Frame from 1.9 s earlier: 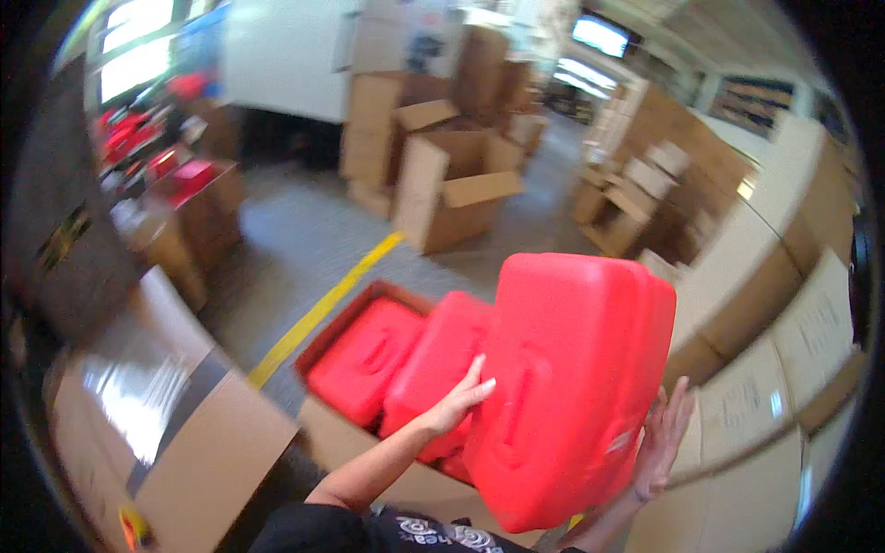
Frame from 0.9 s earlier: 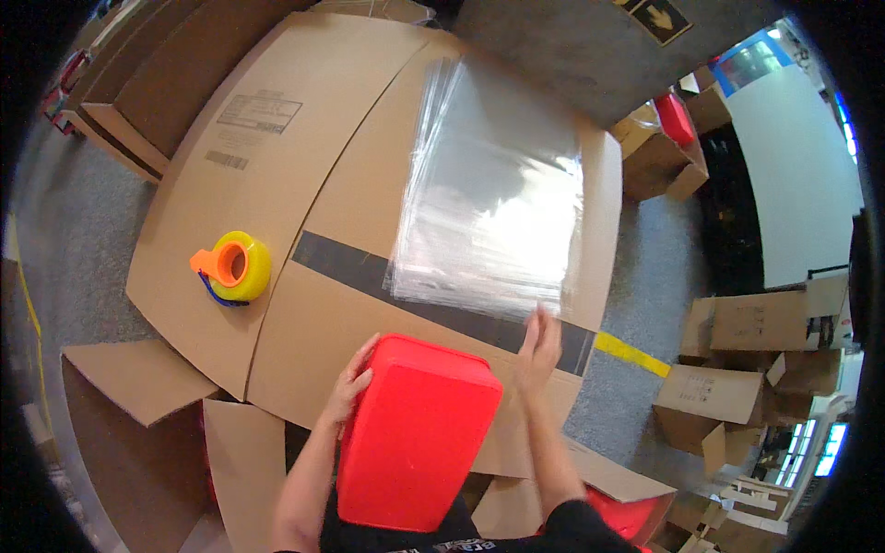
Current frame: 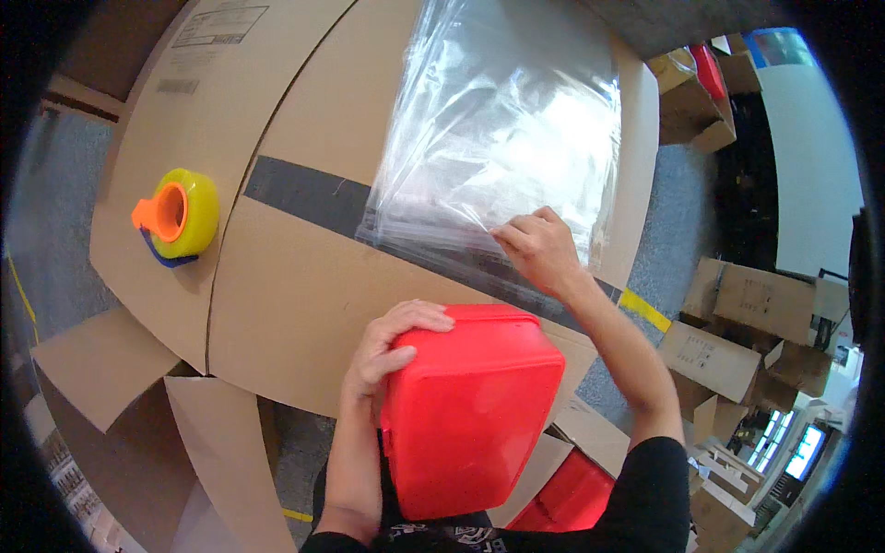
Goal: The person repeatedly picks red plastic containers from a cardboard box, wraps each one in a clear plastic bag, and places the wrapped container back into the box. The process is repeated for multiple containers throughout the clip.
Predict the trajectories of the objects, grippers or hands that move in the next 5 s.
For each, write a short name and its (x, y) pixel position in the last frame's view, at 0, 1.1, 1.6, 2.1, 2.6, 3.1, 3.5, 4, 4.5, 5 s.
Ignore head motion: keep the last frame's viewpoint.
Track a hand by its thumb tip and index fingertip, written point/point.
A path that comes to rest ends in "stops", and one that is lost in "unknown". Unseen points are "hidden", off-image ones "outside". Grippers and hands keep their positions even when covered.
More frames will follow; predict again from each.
red plastic container: (467, 408) (484, 426) (511, 428) (510, 416) (489, 412) (457, 420) (474, 415) (486, 420) (483, 419) (469, 414)
clear plastic bag: (505, 138) (501, 253) (576, 271) (570, 279) (536, 268) (491, 270) (521, 287) (534, 299) (529, 304) (514, 314)
left hand: (407, 352)/(440, 333) (446, 379)/(458, 378) (468, 394)/(493, 393) (446, 405)/(477, 401) (385, 325)/(389, 293) (390, 377)/(390, 358) (401, 402)/(402, 376) (400, 397)/(419, 378) (405, 398)/(418, 393) (378, 401)/(403, 361)
right hand: (505, 242)/(502, 240) (503, 393)/(520, 385) (575, 387)/(588, 395) (557, 400)/(580, 389) (533, 392)/(547, 380) (496, 398)/(504, 388) (534, 414)/(551, 406) (548, 397)/(561, 396) (535, 415)/(547, 410) (504, 425)/(509, 418)

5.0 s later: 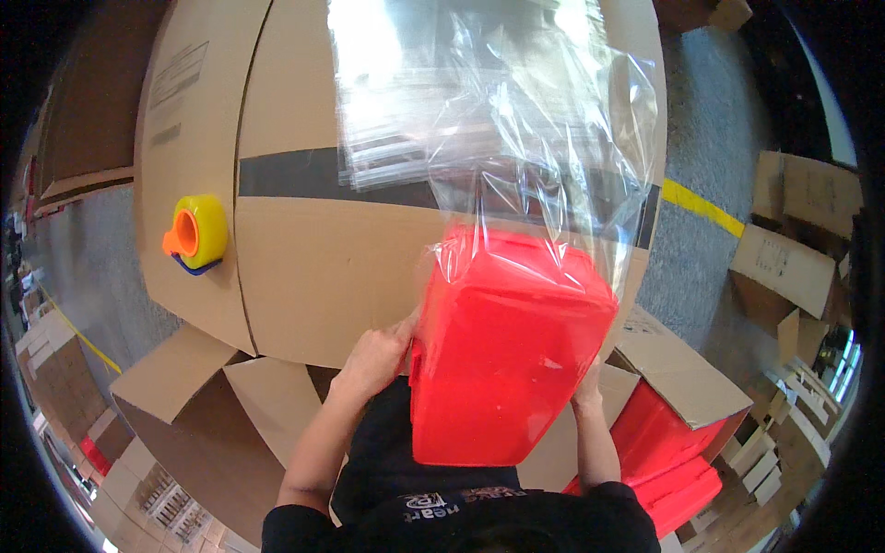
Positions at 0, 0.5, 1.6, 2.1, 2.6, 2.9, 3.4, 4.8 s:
red plastic container: (503, 348) (508, 328) (460, 324) (245, 506) (275, 464) (309, 443) (296, 469) (296, 469)
red plastic container: (678, 495) (678, 495) hidden hidden hidden hidden hidden (691, 480)
clear plastic bag: (532, 228) (516, 282) (463, 312) (243, 507) (274, 464) (308, 442) (296, 469) (296, 469)
left hand: (403, 346)/(420, 300) (401, 431)/(410, 395) (450, 338)/(362, 292) outside (282, 474)/(284, 465) (314, 434)/(319, 436) (298, 437)/(305, 421) (707, 499)/(717, 467)
right hand: (553, 357)/(558, 348) (529, 431)/(527, 419) (499, 233)/(485, 234) (332, 336)/(345, 321) (282, 414)/(296, 404) (329, 410)/(319, 399) (277, 433)/(301, 429) (675, 479)/(684, 462)

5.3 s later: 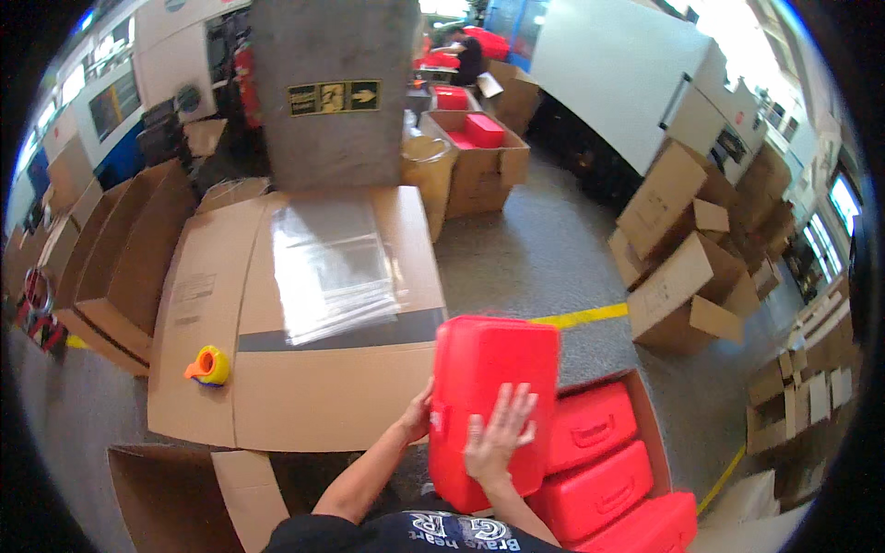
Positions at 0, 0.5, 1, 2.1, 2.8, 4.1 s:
red plastic container: (494, 408) (347, 404) (332, 384) (330, 398) (328, 390) (346, 407)
clear plastic bag: (332, 265) (332, 265) (332, 265) (332, 265) (329, 299) (328, 312)
left hand: (433, 379)/(456, 388) (295, 386)/(310, 378) (320, 371)/(320, 362) (316, 390)/(314, 379) (330, 393)/(326, 378) (330, 394)/(329, 381)
right hand: (472, 419)/(509, 390) (330, 416)/(335, 388) (356, 298)/(351, 286) (353, 300)/(346, 285) (364, 349)/(363, 349) (357, 388)/(355, 381)

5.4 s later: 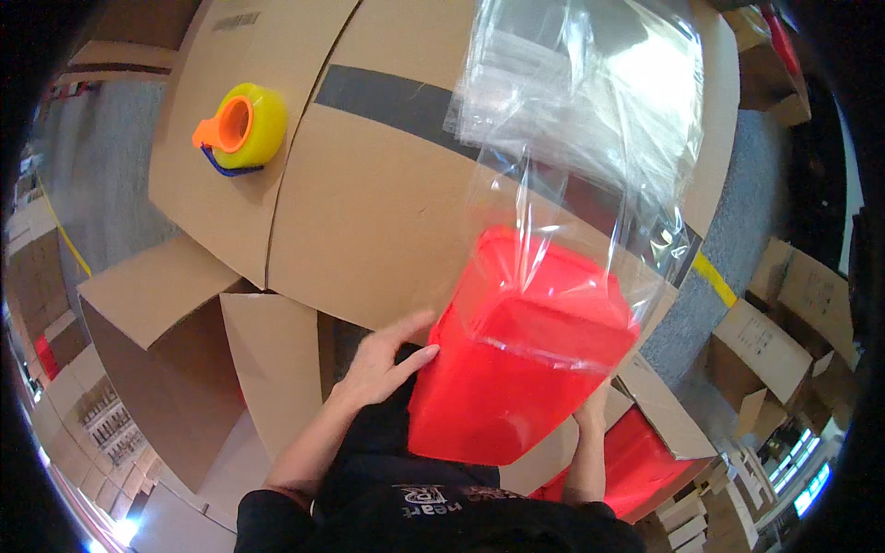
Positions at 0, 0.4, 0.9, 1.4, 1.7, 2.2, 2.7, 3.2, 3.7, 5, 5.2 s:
red plastic container: (514, 348) (518, 345) (515, 347) (491, 334) (488, 330) (482, 332) (478, 334) (516, 340) (525, 342) (529, 309) (517, 287)
clear plastic bag: (574, 207) (582, 194) (569, 209) (542, 201) (541, 188) (533, 175) (524, 208) (565, 210) (582, 232) (546, 290) (532, 279)
left hand: (433, 341)/(429, 304) (442, 304)/(455, 296) (441, 293)/(444, 259) (414, 307)/(417, 291) (398, 295)/(399, 282) (378, 282)/(373, 252) (403, 327)/(412, 312) (416, 324)/(439, 276) (406, 369)/(429, 316) (401, 394)/(416, 368) (398, 388)/(412, 373)
right hand: (563, 371)/(573, 354) (596, 350)/(616, 344) (576, 344)/(590, 326) (573, 339)/(590, 321) (568, 337)/(593, 313) (578, 315)/(600, 307) (544, 358)/(555, 331) (555, 371)/(558, 356) (536, 403)/(539, 389) (496, 419)/(499, 405) (507, 401)/(512, 386)

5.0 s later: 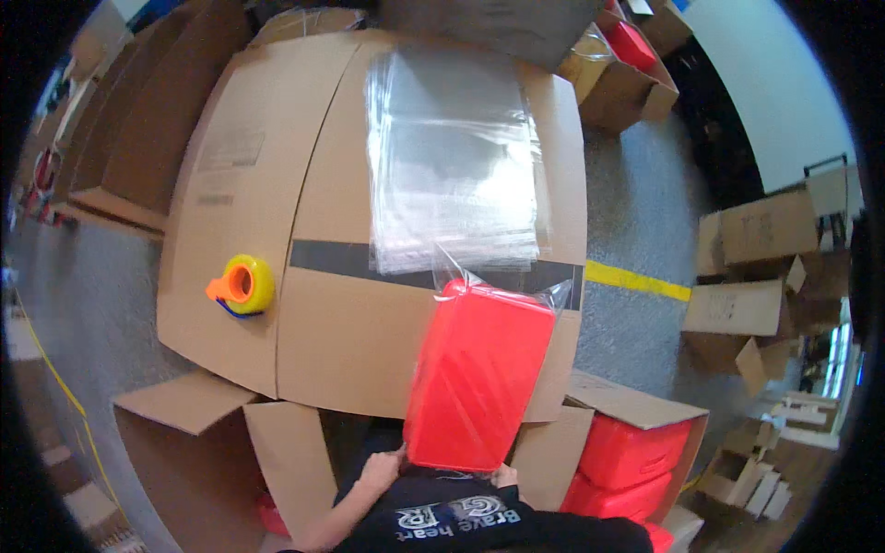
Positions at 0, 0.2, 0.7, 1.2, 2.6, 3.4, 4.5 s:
red plastic container: (478, 376) (462, 363) (439, 344) (255, 463) hidden hidden hidden
red plastic container: (632, 449) (632, 449) (632, 449) (632, 449) (632, 449) (627, 427) (442, 396)
clear plastic bag: (484, 357) (468, 352) (441, 337) (246, 466) hidden hidden hidden
left hand: (398, 465)/(404, 443) (395, 462)/(403, 450) (452, 355)/(396, 330) outside (297, 452)/(281, 443) (599, 436)/(585, 417) (402, 355)/(387, 332)
right hand: (487, 471)/(486, 461) (489, 452)/(489, 440) (468, 310)/(451, 310) (303, 366)/(307, 368) (348, 466)/(346, 450) (677, 426)/(673, 418) (411, 324)/(418, 308)

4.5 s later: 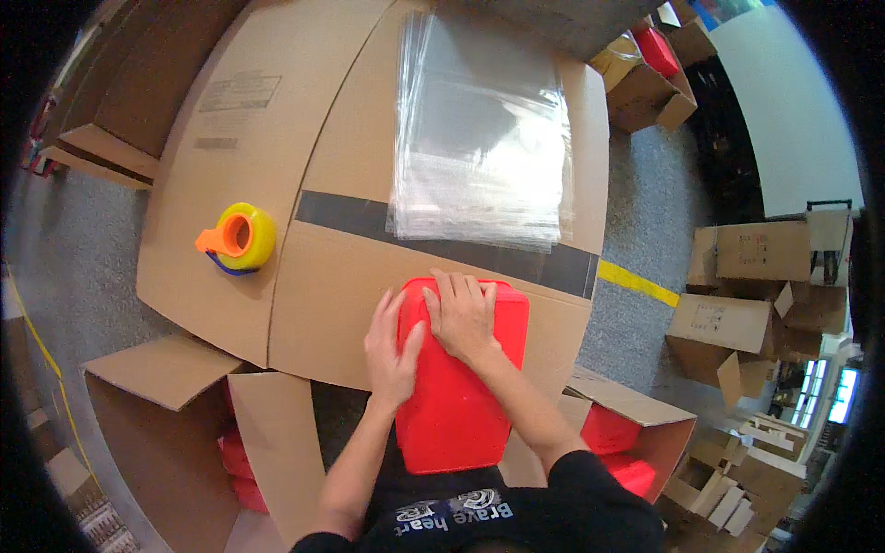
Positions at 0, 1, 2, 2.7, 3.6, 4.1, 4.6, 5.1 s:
red plastic container: (459, 376) (469, 324) (464, 362) (495, 358) (499, 355) (478, 368) (480, 370) (465, 389)
clear plastic bag: (480, 135) (476, 155) (463, 221) (497, 243) (486, 244) (489, 267) (490, 267) (477, 286)
left hand: (419, 328)/(403, 302) (460, 314)/(442, 292) (469, 336)/(461, 314) (445, 350)/(441, 335) (465, 352)/(471, 344) (478, 387)/(488, 380) (478, 387)/(481, 378) (401, 348)/(420, 348)
right hand: (430, 295)/(438, 278) (492, 154)/(496, 156) (494, 312)/(500, 309) (483, 345)/(478, 333) (528, 314)/(530, 304) (532, 351)/(541, 351) (521, 330)/(520, 322) (518, 381)/(521, 372)

